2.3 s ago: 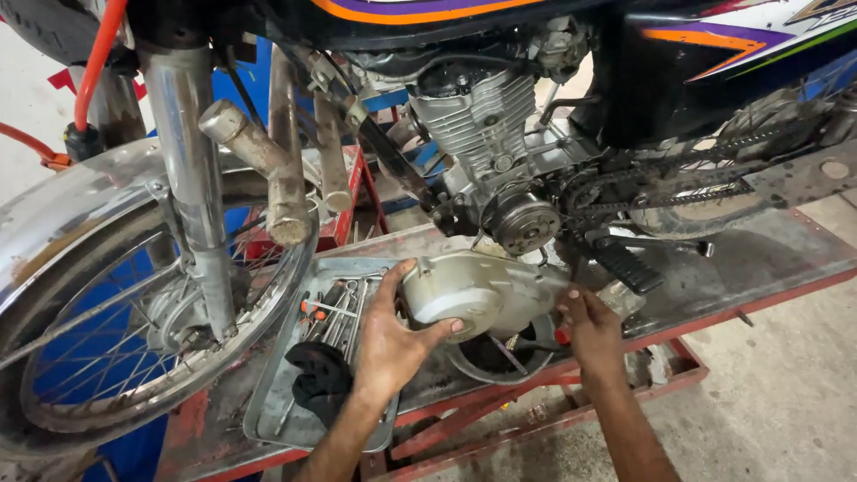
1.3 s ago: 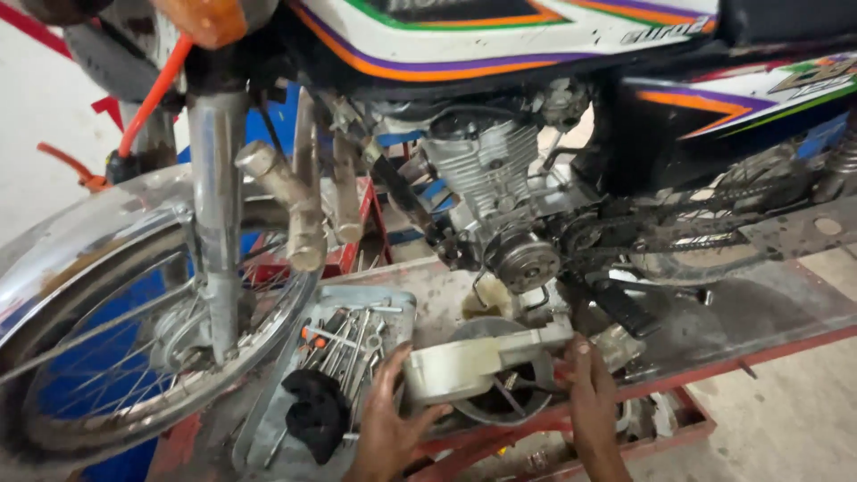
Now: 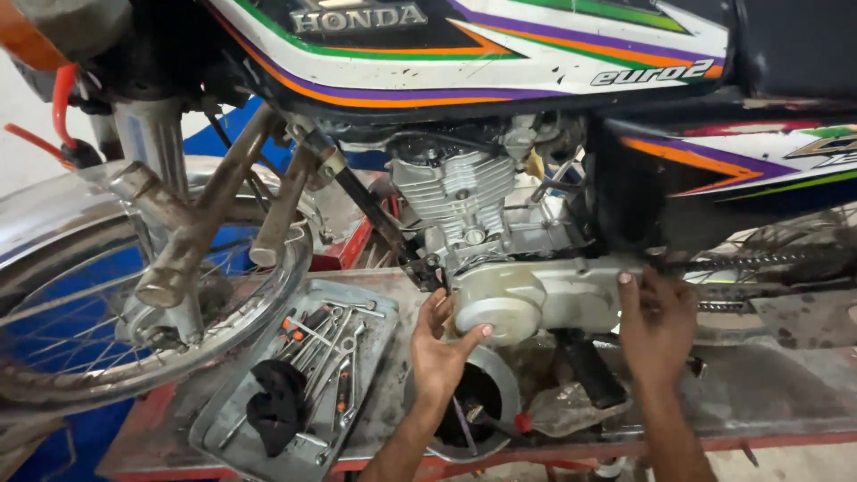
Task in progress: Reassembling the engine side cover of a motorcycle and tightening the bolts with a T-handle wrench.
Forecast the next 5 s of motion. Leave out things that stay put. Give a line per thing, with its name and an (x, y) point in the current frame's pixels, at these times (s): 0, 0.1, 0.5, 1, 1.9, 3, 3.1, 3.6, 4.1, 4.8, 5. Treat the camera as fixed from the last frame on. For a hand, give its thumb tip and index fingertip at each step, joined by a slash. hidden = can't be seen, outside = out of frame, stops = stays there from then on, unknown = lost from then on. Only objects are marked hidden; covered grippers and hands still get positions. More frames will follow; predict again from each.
T-handle wrench: (300, 351) (300, 351) (300, 351) (300, 351) (300, 351) (300, 351) (300, 351) (292, 356) (320, 393) (291, 427) (289, 430)
black cloth rag: (276, 404) (276, 404) (276, 404) (276, 404) (273, 384) (288, 423) (292, 405) (326, 405) (309, 398) stops
left hand: (487, 327)/(444, 291) (490, 325)/(444, 291) (492, 320)/(450, 291) (484, 322)/(444, 294) (259, 377)/(261, 365) (266, 441)/(272, 409) (236, 409)/(236, 396) (249, 385)/(251, 376) (204, 422)/(163, 409) (150, 444)/(161, 436) (160, 435)/(172, 426)
right hand: (626, 280)/(642, 270) (621, 272)/(642, 261) (620, 279)/(641, 258) (597, 310)/(613, 289) (282, 396)/(283, 381) (269, 383)/(273, 394) (309, 367)/(315, 371) (337, 368)/(330, 380) (353, 396)/(338, 359) (289, 431)/(271, 459) (291, 439)/(271, 466)

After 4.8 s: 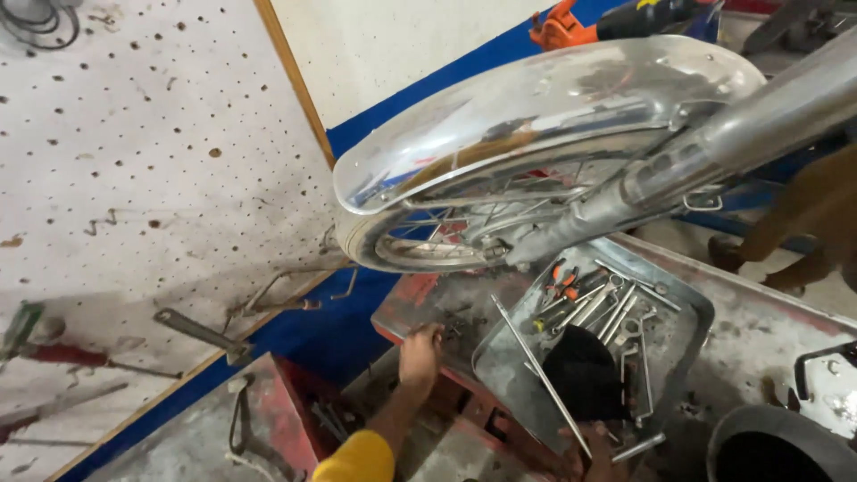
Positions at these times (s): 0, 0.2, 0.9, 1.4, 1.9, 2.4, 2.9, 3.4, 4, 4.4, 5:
T-handle wrench: (552, 391) (540, 387) (536, 385) (512, 364) (512, 349) (516, 360) (568, 419) outside outside outside outside
small bunch of bolts: (451, 331) (451, 331) (462, 317) (439, 288) (436, 283) (458, 308) (513, 339) (717, 456) outside outside outside
left hand: (438, 338)/(445, 334) (438, 328)/(445, 323) (470, 319)/(463, 318) (438, 283)/(446, 282) (435, 275)/(448, 288) (468, 310)/(463, 313) (518, 317)/(524, 316) (741, 435)/(743, 437) outside outside outside
right hand: (596, 423)/(560, 434) (581, 423)/(545, 432) (563, 410)/(538, 415) (534, 376)/(502, 386) (536, 360)/(503, 367) (540, 372)/(507, 380) (597, 476)/(586, 465) outside outside outside outside

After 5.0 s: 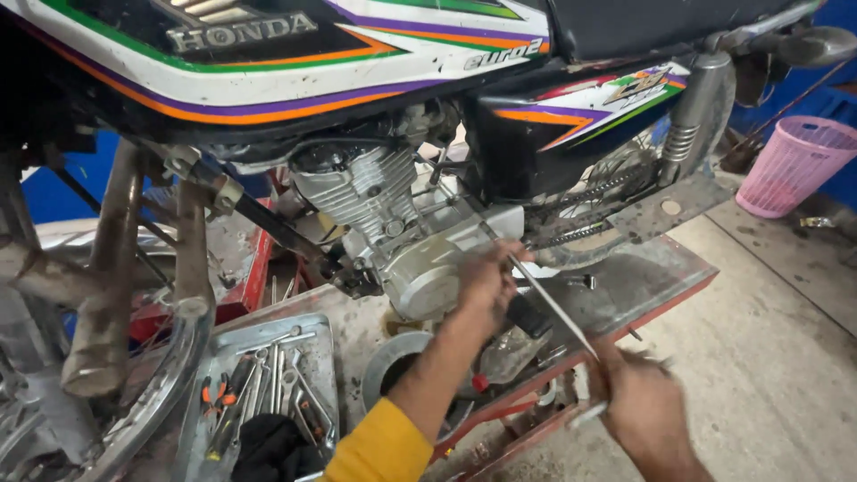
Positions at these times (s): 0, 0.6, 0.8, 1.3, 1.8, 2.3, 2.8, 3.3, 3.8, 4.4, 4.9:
T-handle wrench: (554, 308) (565, 317) (563, 316) (564, 316) (557, 312) (557, 313) (556, 317) (555, 315) (518, 417) (506, 420) (482, 423)
small bunch of bolts: (524, 285) (562, 325) (560, 323) (559, 322) (553, 316) (548, 316) (539, 308) hidden hidden hidden hidden
left hand: (517, 247)/(522, 246) (566, 290)/(571, 312) (562, 288)/(568, 309) (561, 287)/(567, 309) (556, 284)/(563, 306) (550, 284)/(560, 303) (541, 275)/(549, 296) (508, 318)/(506, 316) (413, 347)/(407, 337) (391, 368)/(389, 364) (384, 356)/(395, 357)
right hand: (586, 363)/(590, 343) (648, 366)/(614, 440) (640, 402)/(630, 402) (631, 398)/(675, 367) (663, 378)/(599, 452) (625, 391)/(638, 369) (665, 377)/(629, 436) (612, 335)/(555, 339) (579, 465)/(556, 464) (575, 464)/(541, 458) (540, 465)/(518, 465)

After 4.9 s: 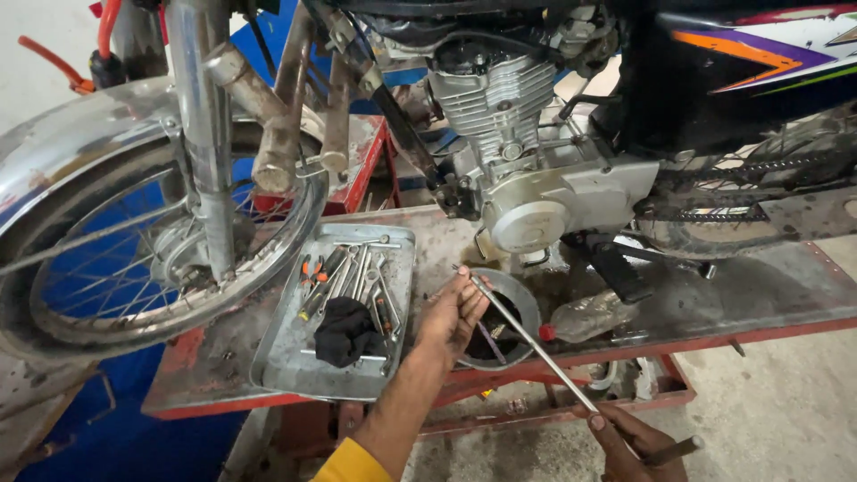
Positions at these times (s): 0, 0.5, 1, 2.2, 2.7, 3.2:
T-handle wrench: (546, 359) (522, 338) (509, 327) (512, 317) (518, 309) (520, 307)
left hand: (469, 270)/(478, 275) (484, 226)/(501, 242) (484, 214)/(510, 237) (486, 220)/(499, 236) (533, 285)/(523, 311) (526, 270)/(523, 300)
right hand: (594, 414)/(570, 408) (524, 386)/(519, 377) (504, 368)/(501, 363) (505, 349)/(499, 343) (520, 445)/(523, 404) (577, 427)/(507, 461)

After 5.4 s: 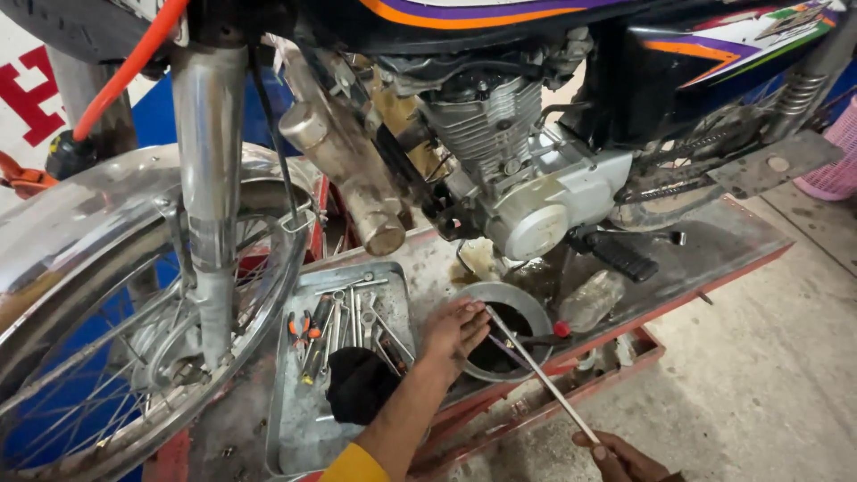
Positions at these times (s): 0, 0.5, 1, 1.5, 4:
T-handle wrench: (549, 386) (558, 406) (557, 406) (567, 363) (568, 337)
left hand: (473, 308)/(474, 303) (482, 317)/(482, 316) (493, 320)/(502, 314) (517, 272)/(521, 269) (555, 293)/(563, 313)

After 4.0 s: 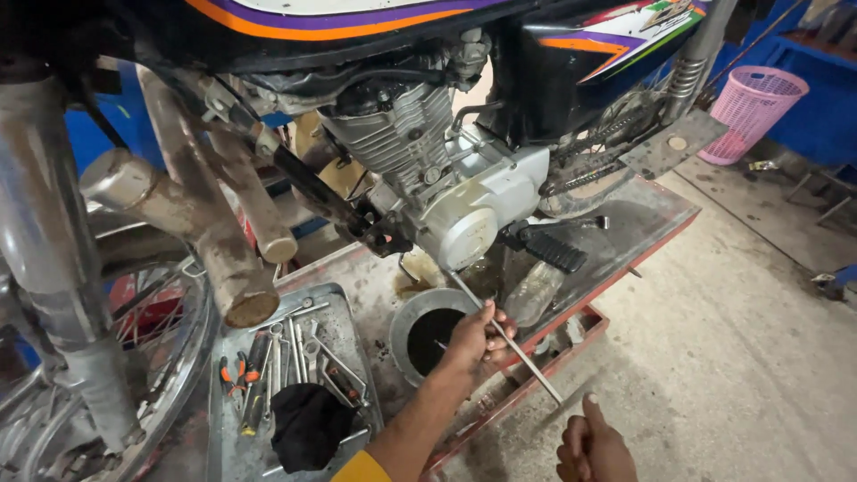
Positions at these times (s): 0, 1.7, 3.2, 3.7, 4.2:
T-handle wrench: (510, 343) (520, 342) hidden (585, 373) (584, 334)
left hand: (493, 300)/(503, 319) (484, 287)/(494, 305) (477, 322)/(491, 318) (498, 295)/(513, 301) (514, 248)/(520, 249)
right hand: (588, 396)/(585, 444) (578, 370)/(531, 414) unknown

